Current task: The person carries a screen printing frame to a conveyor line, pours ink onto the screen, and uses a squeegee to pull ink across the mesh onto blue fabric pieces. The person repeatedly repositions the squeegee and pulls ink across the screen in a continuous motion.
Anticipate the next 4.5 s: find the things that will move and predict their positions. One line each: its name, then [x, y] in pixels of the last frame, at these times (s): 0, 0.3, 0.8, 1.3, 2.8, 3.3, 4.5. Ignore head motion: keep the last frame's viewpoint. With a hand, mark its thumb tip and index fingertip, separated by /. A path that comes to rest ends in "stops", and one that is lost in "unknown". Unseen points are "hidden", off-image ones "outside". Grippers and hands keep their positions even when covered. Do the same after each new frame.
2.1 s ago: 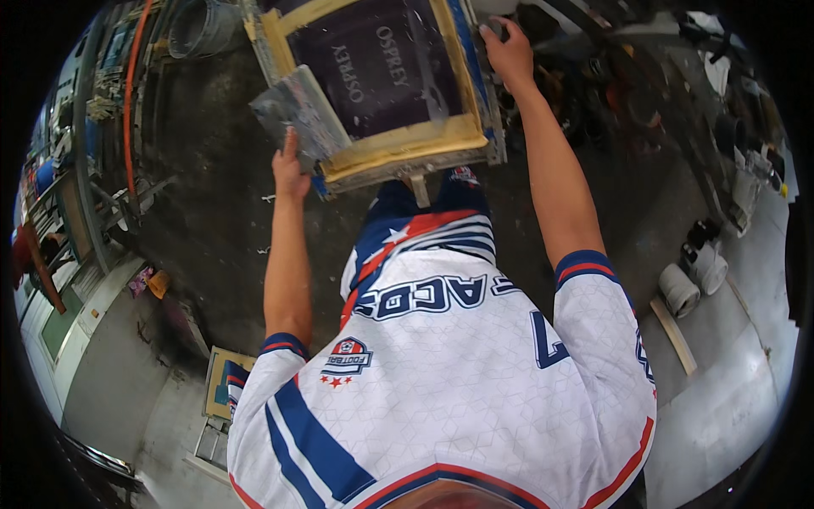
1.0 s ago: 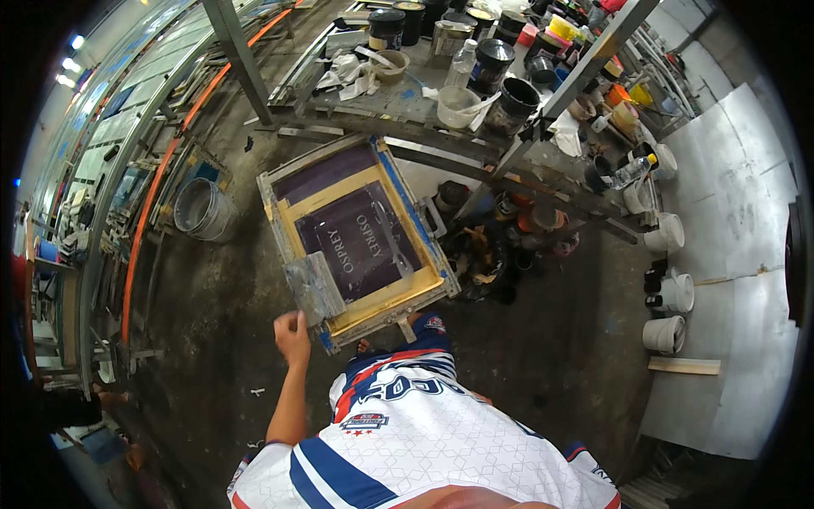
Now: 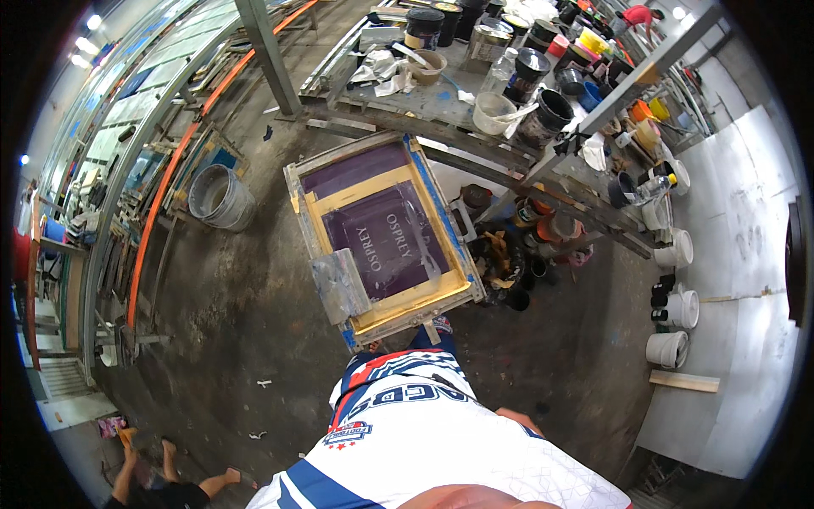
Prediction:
clear plastic ink cup: [656, 214] [656, 214] [656, 214] [656, 214] [607, 250] [404, 271] [361, 207]
white plastic ink spatula: hidden hidden hidden hidden [580, 248] [388, 281] [384, 234]
left hand: [354, 440]/[352, 436] [346, 442]/[347, 440] [341, 401]/[341, 406] [452, 246]/[447, 242] [528, 290]/[522, 247] [417, 303]/[386, 253] [351, 232]/[352, 179]
right hand: [491, 420]/[490, 411] [491, 429]/[491, 415] [488, 428]/[486, 419] [544, 352]/[543, 341] [588, 282]/[603, 248] [456, 286]/[443, 220] [422, 244]/[415, 236]

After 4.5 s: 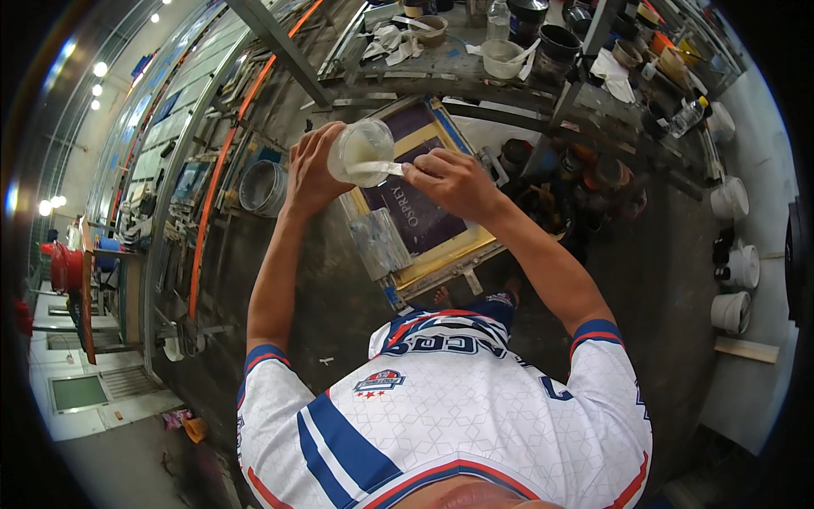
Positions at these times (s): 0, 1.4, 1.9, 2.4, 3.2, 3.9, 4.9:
screen printing frame with purple mesh: [420, 204] [420, 204] [420, 204] [420, 204] [420, 204] [420, 204] [401, 220]
gray ink-stained squeegee: [379, 243] [379, 243] [379, 243] [379, 243] [379, 243] [379, 243] [358, 270]
clear plastic ink cup: [361, 153] [381, 119] [366, 105] [386, 160] [512, 162] [614, 92] [616, 88]
white plastic ink spatula: [378, 168] [429, 111] [400, 130] [424, 169] [525, 171] [628, 105] hidden
left hand: [356, 178]/[345, 126] [351, 130]/[387, 102] [336, 115]/[372, 94] [377, 171]/[379, 143] [519, 192]/[498, 157] [558, 186]/[556, 183] [353, 275]/[342, 289]
right hand: [419, 174]/[409, 165] [442, 126]/[445, 125] [413, 141]/[414, 142] [439, 170]/[442, 171] [530, 186]/[536, 176] [635, 127]/[641, 108] [476, 187]/[481, 190]

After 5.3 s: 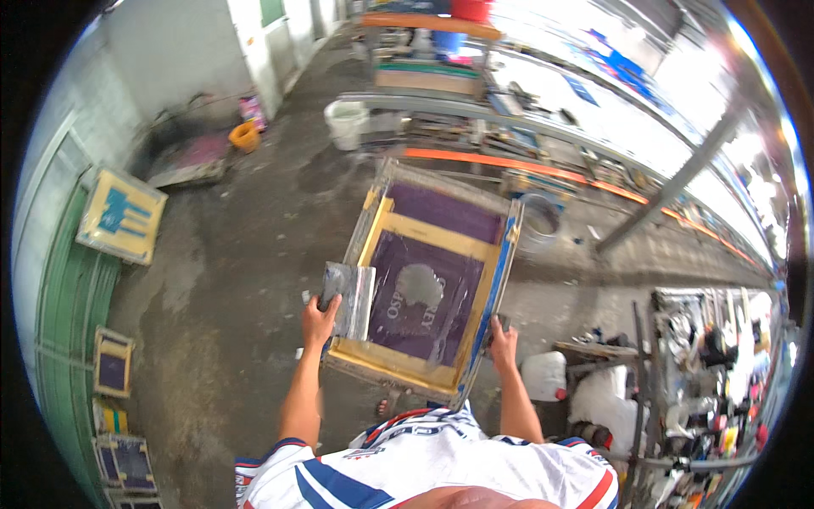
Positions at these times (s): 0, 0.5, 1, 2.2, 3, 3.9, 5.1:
screen printing frame with purple mesh: [424, 282] [264, 221] [244, 145] [312, 51] [330, 30] [353, 16] [419, 17]
gray ink-stained squeegee: [348, 300] [221, 265] [207, 173] [282, 56] [307, 32] [333, 18] [408, 13]
left hand: [339, 297]/[328, 305] [214, 269]/[214, 282] [203, 178]/[201, 191] [278, 58]/[275, 64] [302, 34]/[299, 39] [330, 19]/[327, 22] [408, 13]/[406, 14]
right hand: [494, 318]/[491, 325] [324, 197]/[333, 198] [289, 126]/[293, 126] [336, 52]/[339, 53] [351, 30]/[354, 30] [368, 16]/[370, 17] [414, 23]/[415, 24]

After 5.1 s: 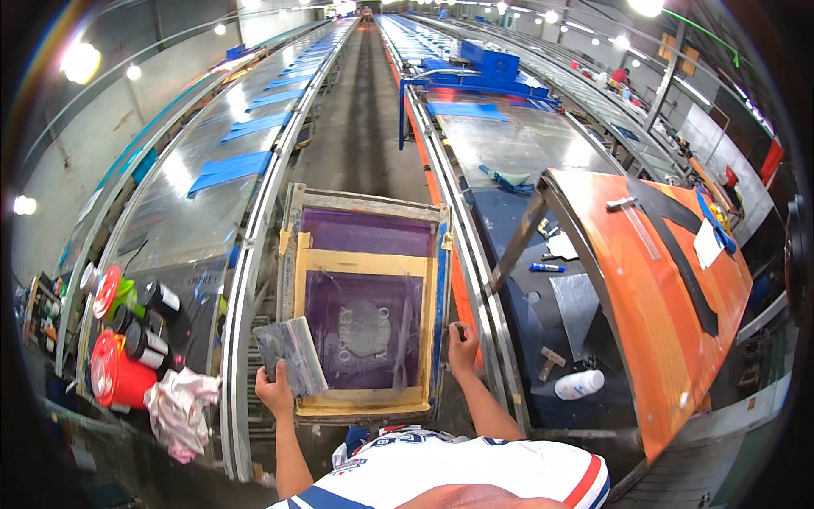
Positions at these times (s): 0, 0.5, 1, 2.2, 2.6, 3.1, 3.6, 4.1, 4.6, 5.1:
screen printing frame with purple mesh: [365, 308] [349, 205] [347, 157] [342, 120] [350, 111] [443, 110] [463, 122] [466, 118] [466, 123] [458, 113]
gray ink-stained squeegee: [291, 358] [291, 237] [296, 174] [300, 127] [308, 121] [410, 105] [437, 109] [445, 107] [439, 116] [429, 95]
left hand: [280, 361]/[276, 369] [279, 235]/[274, 248] [289, 170]/[281, 183] [294, 122]/[282, 133] [303, 116]/[299, 126] [403, 99]/[403, 110] [434, 103]/[433, 115] [442, 101]/[443, 112] [437, 111]/[437, 119] [426, 89]/[427, 96]
right hand: [452, 325]/[453, 324] [422, 213]/[425, 213] [404, 160]/[406, 162] [390, 125]/[391, 128] [403, 111]/[405, 113] [500, 127]/[502, 134] [507, 142]/[504, 148] [499, 132]/[500, 137] [497, 142]/[497, 146] [477, 144]/[478, 148]

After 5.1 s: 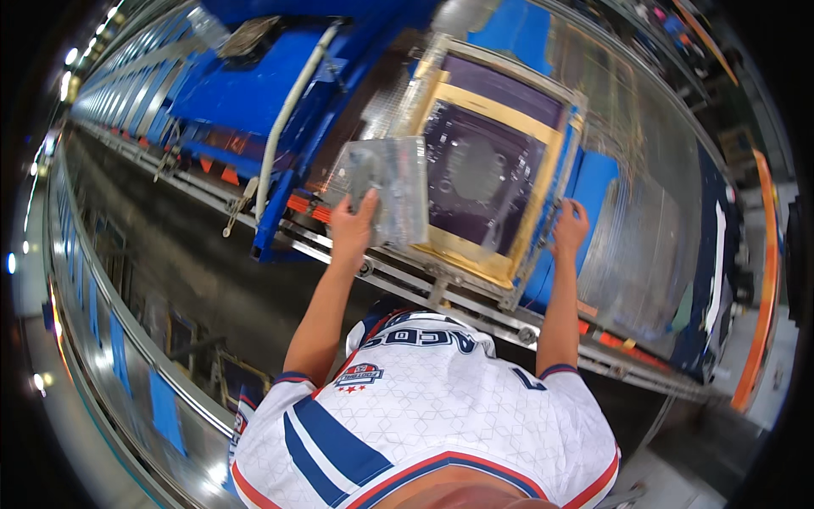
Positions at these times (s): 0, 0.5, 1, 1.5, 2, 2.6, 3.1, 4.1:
screen printing frame with purple mesh: [481, 168] [464, 162] [470, 164] [467, 169] [467, 172] stops
gray ink-stained squeegee: [384, 191] [396, 157] [471, 232] [490, 229] [428, 173] [466, 220] [467, 213] [492, 135]
left hand: [370, 193]/[369, 191] [395, 184]/[380, 180] [448, 215]/[467, 211] [484, 217]/[495, 227] [413, 197]/[402, 185] [444, 224]/[452, 210] [447, 219]/[458, 190] [470, 138]/[473, 124]
right hand: [560, 200]/[560, 200] [549, 189]/[549, 189] [553, 192]/[555, 194] [554, 194]/[556, 198] [555, 193]/[557, 196] [559, 195]/[560, 196] [560, 201]/[560, 200] [504, 148]/[517, 137]

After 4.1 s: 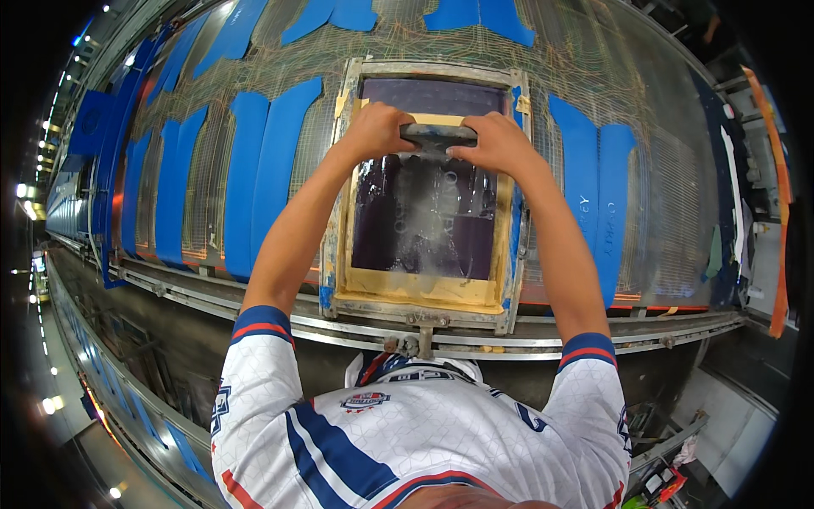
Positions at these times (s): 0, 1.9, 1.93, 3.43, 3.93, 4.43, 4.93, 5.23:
screen printing frame with purple mesh: [427, 193] [425, 195] [436, 203] [273, 186] stops
gray ink-stained squeegee: [436, 137] [428, 270] [435, 277] [266, 155] [271, 244] [284, 121] [271, 230] [273, 248]
left hand: [412, 150]/[410, 130] [402, 283]/[409, 262] [402, 285]/[409, 266] [255, 168]/[251, 158] [254, 250]/[252, 238] [268, 136]/[267, 121] [257, 237]/[252, 228] [254, 257]/[253, 240]
right hand: [455, 151]/[468, 127] [545, 189]/[545, 192] [548, 191]/[547, 194] [279, 148]/[296, 134] [292, 250]/[288, 233] [297, 131]/[307, 116] [292, 237]/[289, 223] [357, 163]/[380, 159]

